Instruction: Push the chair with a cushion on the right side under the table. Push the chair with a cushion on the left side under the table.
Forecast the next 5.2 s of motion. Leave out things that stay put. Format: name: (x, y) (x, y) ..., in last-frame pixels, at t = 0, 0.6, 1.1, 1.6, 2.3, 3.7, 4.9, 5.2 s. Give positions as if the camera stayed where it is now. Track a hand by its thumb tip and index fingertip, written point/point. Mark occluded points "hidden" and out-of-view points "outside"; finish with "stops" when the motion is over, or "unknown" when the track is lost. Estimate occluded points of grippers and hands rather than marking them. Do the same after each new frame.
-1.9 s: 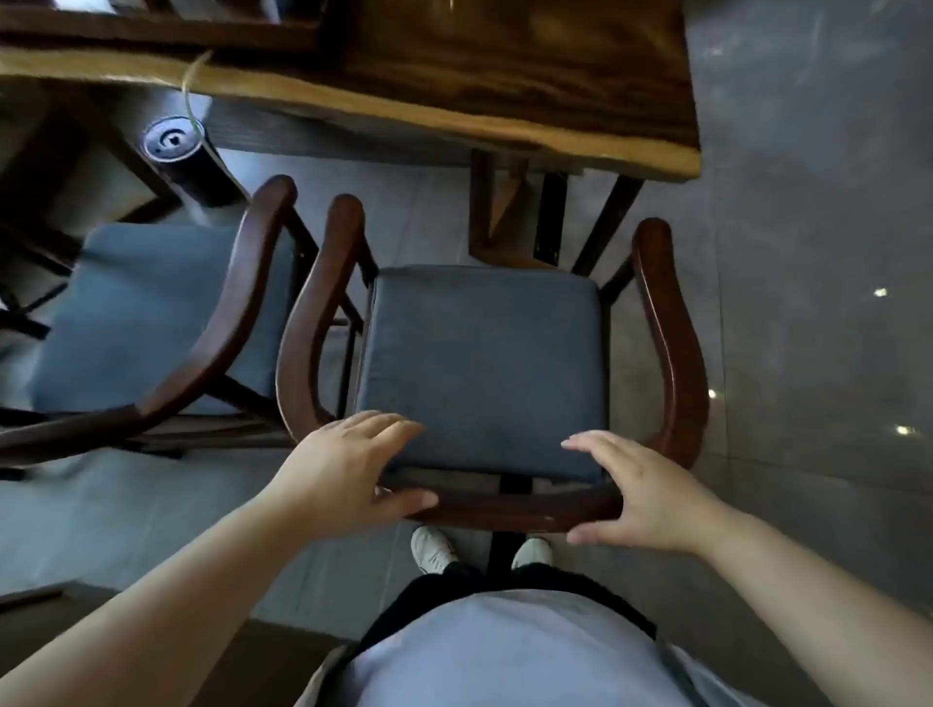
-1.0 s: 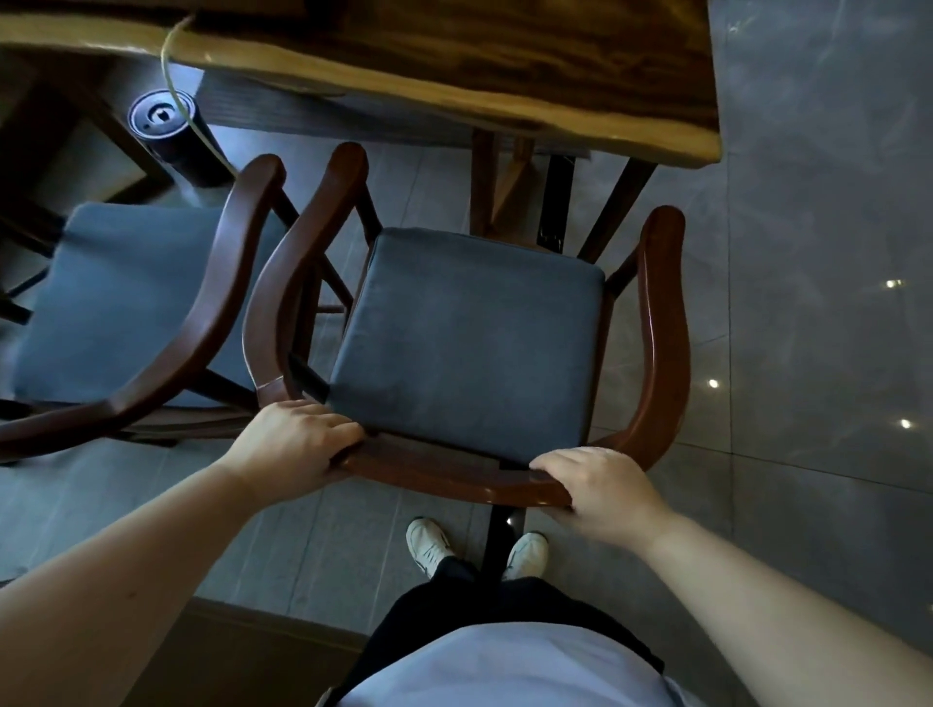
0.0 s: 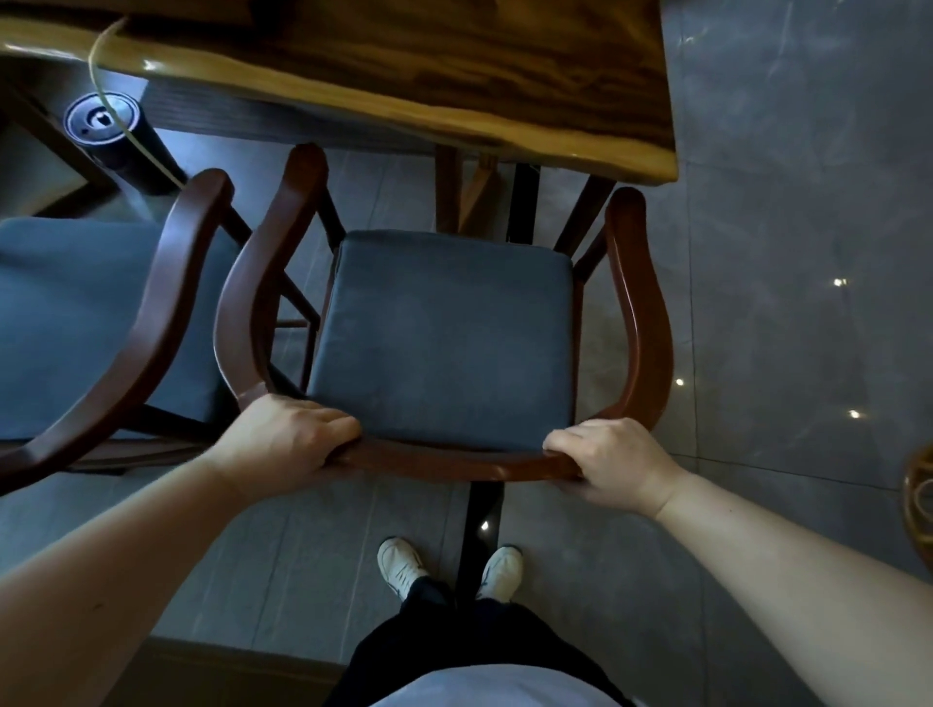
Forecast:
wooden armchair with blue cushion: (445, 343) (428, 331) (426, 338) (436, 341) (453, 332) (370, 317) stops
left hand: (355, 463)/(342, 447) (328, 444)/(319, 427) (325, 456)/(320, 433) (364, 472)/(362, 449) (408, 464)/(397, 447) outside outside outside
right hand: (552, 473)/(552, 454) (515, 472)/(518, 450) (515, 479)/(515, 455) (577, 463)/(574, 442) (608, 436)/(602, 421) (112, 464)/(78, 413) (98, 406)/(151, 365) (112, 405)/(165, 367)

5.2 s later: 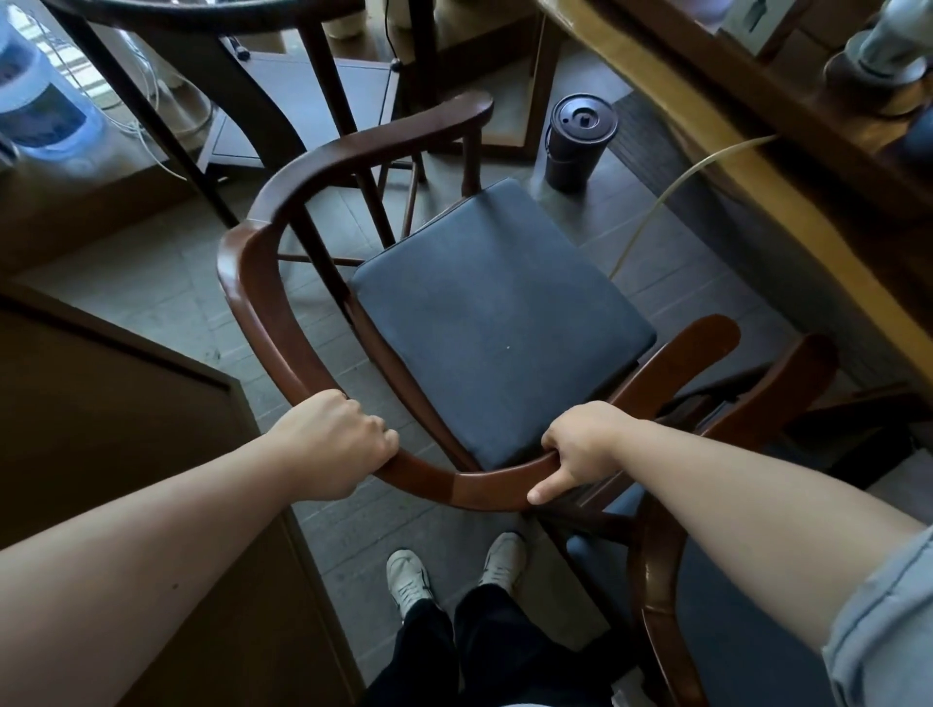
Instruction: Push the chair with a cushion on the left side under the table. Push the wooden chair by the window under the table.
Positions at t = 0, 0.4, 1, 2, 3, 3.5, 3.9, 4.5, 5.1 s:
wooden armchair with blue cushion: (488, 328) (525, 326) (519, 318) (524, 306) (550, 293) (549, 297) (572, 284) stops
left hand: (371, 454)/(375, 452) (417, 432)/(418, 432) (418, 384)/(423, 351) (333, 293)/(330, 270) (380, 285)/(382, 254) (370, 298)/(384, 262) (369, 262)/(410, 218) (219, 118)/(213, 77) (134, 50)/(126, 6)
right hand: (527, 500)/(548, 450) (565, 493)/(594, 457) (529, 426)/(541, 399) (408, 416)/(423, 394) (461, 389)/(484, 371) (454, 387)/(481, 374) (390, 300)/(452, 265) (336, 147)/(353, 96) (233, 36)/outside

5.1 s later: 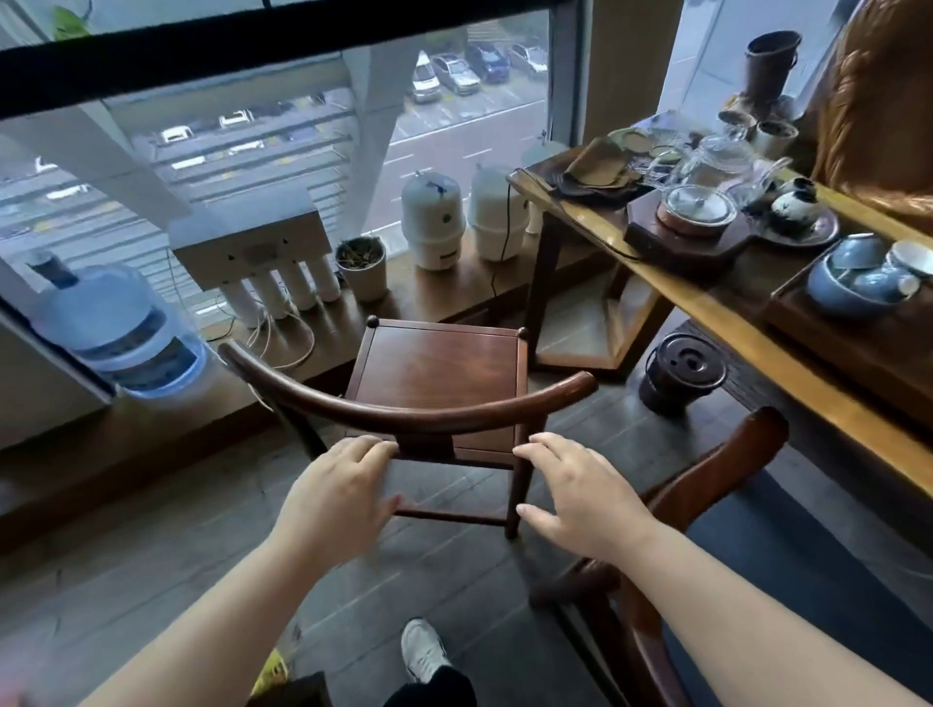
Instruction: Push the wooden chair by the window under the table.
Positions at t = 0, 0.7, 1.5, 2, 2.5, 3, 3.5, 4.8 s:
wooden chair without cushion: (434, 391) (438, 392) (439, 393) (479, 403) (509, 407) (504, 403) (508, 409) (549, 411)
left hand: (395, 512)/(388, 456) (351, 433)/(358, 402) (330, 407)/(335, 403) (343, 379)/(354, 380) (377, 369)/(396, 358) (373, 342)/(379, 349) (377, 328)/(387, 335) (444, 331)/(448, 338)
right hand: (518, 506)/(517, 446) (485, 432)/(485, 419) (462, 437)/(461, 428) (443, 461)/(446, 454) (455, 457)/(472, 446) (434, 442)/(449, 443) (418, 429)/(436, 432) (494, 431)/(509, 435)

